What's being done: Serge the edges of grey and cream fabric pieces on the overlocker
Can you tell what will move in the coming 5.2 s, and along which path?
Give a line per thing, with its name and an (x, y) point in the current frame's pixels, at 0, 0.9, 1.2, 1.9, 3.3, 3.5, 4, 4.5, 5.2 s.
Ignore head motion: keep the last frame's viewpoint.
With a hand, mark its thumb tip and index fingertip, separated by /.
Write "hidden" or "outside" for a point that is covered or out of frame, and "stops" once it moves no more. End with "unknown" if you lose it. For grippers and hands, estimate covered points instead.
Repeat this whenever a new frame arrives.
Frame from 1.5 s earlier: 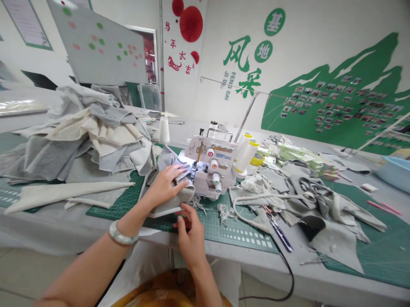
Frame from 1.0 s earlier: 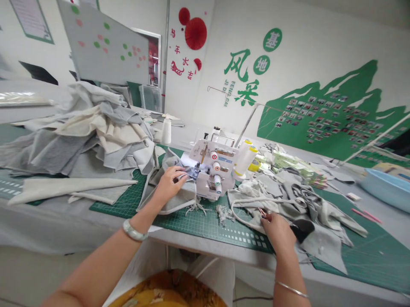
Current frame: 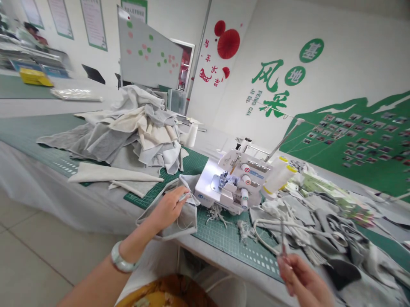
grey fabric piece with serged edges: (174, 213) (163, 226) (161, 214) hidden (130, 111) stops
rose-gold scissors: (283, 246) (204, 212) (223, 222) (219, 227) (248, 238) (254, 237) (232, 238) (238, 233) (250, 241)
left hand: (188, 196)/(191, 195) (179, 212)/(175, 221) (171, 216)/(167, 213) unknown
right hand: (280, 265)/(282, 274) (202, 224)/(208, 232) (217, 230)/(220, 238) (214, 232)/(218, 241) (242, 241)/(242, 250) (245, 242)/(243, 248) (236, 245)/(240, 253) (247, 242)/(245, 242) (278, 235)/(277, 232)

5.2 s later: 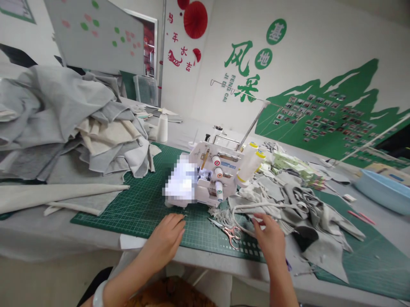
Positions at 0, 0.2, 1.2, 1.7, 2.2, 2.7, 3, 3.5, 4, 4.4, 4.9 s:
folded grey fabric piece: hidden hidden (304, 210) (276, 231) (282, 232) stops
curved grey fabric panel: hidden hidden hidden hidden hidden (299, 173) (313, 196) (189, 270) (160, 278) (164, 264) (155, 264)
left hand: (182, 230)/(188, 225) (181, 230)/(188, 225) (182, 231)/(187, 226) (183, 235)/(190, 231) (184, 236)/(191, 235) (182, 235)/(189, 236) (184, 239)/(192, 231) (184, 250)/(190, 251) unknown
right hand: (253, 219)/(252, 216) (255, 213)/(255, 205) (323, 209)/(324, 210) (294, 222)/(292, 231) (279, 201)/(285, 202) (323, 164)/(331, 156) (361, 172)/(371, 171) (225, 224)/(231, 215) (165, 271)/(172, 263) (163, 274)/(169, 263) (222, 245)/(213, 240)

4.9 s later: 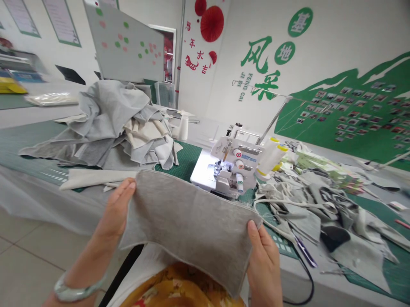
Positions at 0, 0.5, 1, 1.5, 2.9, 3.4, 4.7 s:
curved grey fabric panel: (191, 229) (171, 214) (199, 257) (175, 221) (192, 216) (187, 213) (185, 212)
left hand: (141, 185)/(142, 189) (120, 178)/(125, 181) (188, 205)/(196, 202) (168, 176)/(169, 173) (209, 185)/(215, 177) (208, 178)/(215, 173) (208, 192)/(212, 171)
right hand: (246, 222)/(237, 220) (225, 231)/(222, 237) (214, 240)/(211, 254) (232, 203)/(221, 198) (213, 185)/(212, 178) stops

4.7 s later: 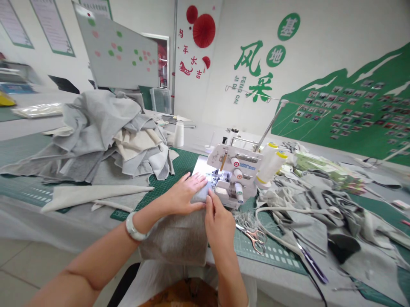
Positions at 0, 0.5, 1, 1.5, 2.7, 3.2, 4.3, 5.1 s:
curved grey fabric panel: (181, 232) (180, 229) (177, 229) (178, 230) (188, 234) (188, 234) (188, 235) (187, 242)
left hand: (205, 207)/(209, 182) (201, 168)/(204, 160) unknown
right hand: (208, 200)/(209, 191) (208, 200)/(209, 190) (207, 200)/(209, 189) (207, 200)/(210, 190) (210, 211)/(211, 206) (207, 213)/(205, 222) stops

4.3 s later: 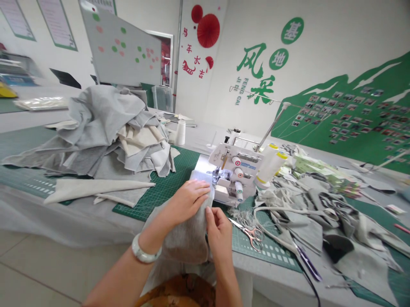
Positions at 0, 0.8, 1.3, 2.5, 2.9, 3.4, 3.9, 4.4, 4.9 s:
curved grey fabric panel: (189, 229) (188, 236) (188, 235) (184, 222) (182, 211) (182, 205) (181, 197) (181, 191) (182, 187)

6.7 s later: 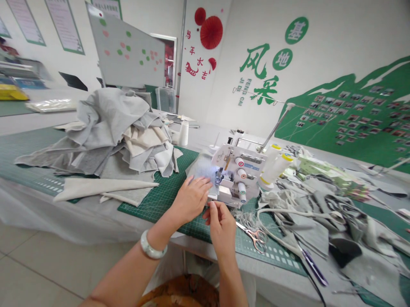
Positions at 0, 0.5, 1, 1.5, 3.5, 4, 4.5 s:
curved grey fabric panel: (200, 170) (199, 168) (200, 167) (198, 167) (193, 196) (192, 199) (190, 211)
left hand: (207, 192)/(214, 186) (204, 187)/(213, 181) (205, 185)/(213, 178) (206, 183)/(212, 178) (227, 150)/(228, 152) (216, 148)/(217, 149) (211, 188)/(217, 190)
right hand: (213, 203)/(207, 210) (205, 205)/(209, 193) (205, 206)/(209, 192) (204, 206)/(209, 192) (209, 209)/(208, 191) (210, 209)/(209, 191) (212, 210)/(204, 196)

